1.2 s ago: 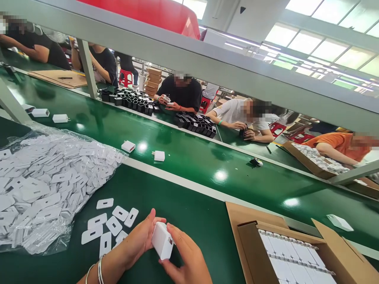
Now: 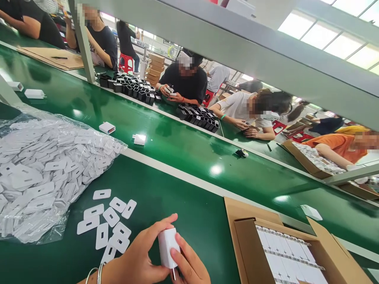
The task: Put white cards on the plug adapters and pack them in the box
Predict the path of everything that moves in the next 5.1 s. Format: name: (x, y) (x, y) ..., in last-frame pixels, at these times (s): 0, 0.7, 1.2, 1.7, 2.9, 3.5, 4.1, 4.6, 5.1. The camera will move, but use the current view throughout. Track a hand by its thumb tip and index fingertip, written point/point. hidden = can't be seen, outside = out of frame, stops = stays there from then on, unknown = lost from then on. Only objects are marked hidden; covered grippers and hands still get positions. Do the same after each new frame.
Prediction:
white plug adapter: (169, 248) (175, 265) (180, 279) outside (187, 273) outside outside hidden hidden
white plug adapter: (312, 212) (312, 212) (312, 212) (312, 212) (312, 212) (312, 212) (312, 212) (312, 212) (250, 173)
left hand: (167, 262)/(174, 229) (161, 274)/(175, 249) outside/(179, 258) outside/(189, 276) outside/(186, 256) outside unknown
right hand: (174, 268)/(172, 251) outside/(185, 246) outside/(187, 262) outside/(188, 272) outside/(196, 258) outside outside (259, 191)/(259, 188) (225, 173)/(224, 170)

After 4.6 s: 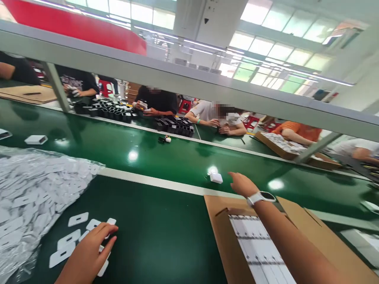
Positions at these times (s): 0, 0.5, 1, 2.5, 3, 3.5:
white plug adapter: (216, 178) (195, 168) (133, 223) (149, 276) outside outside
white slotted card: (110, 225) (111, 219) (135, 220) hidden hidden hidden
left hand: (113, 236)/(117, 233) (105, 222)/(111, 220) (133, 201)/(149, 208) outside/(159, 264) outside outside
right hand: (226, 180)/(227, 177) (197, 171)/(196, 168) (146, 238)/(142, 215) outside/(153, 270) outside outside

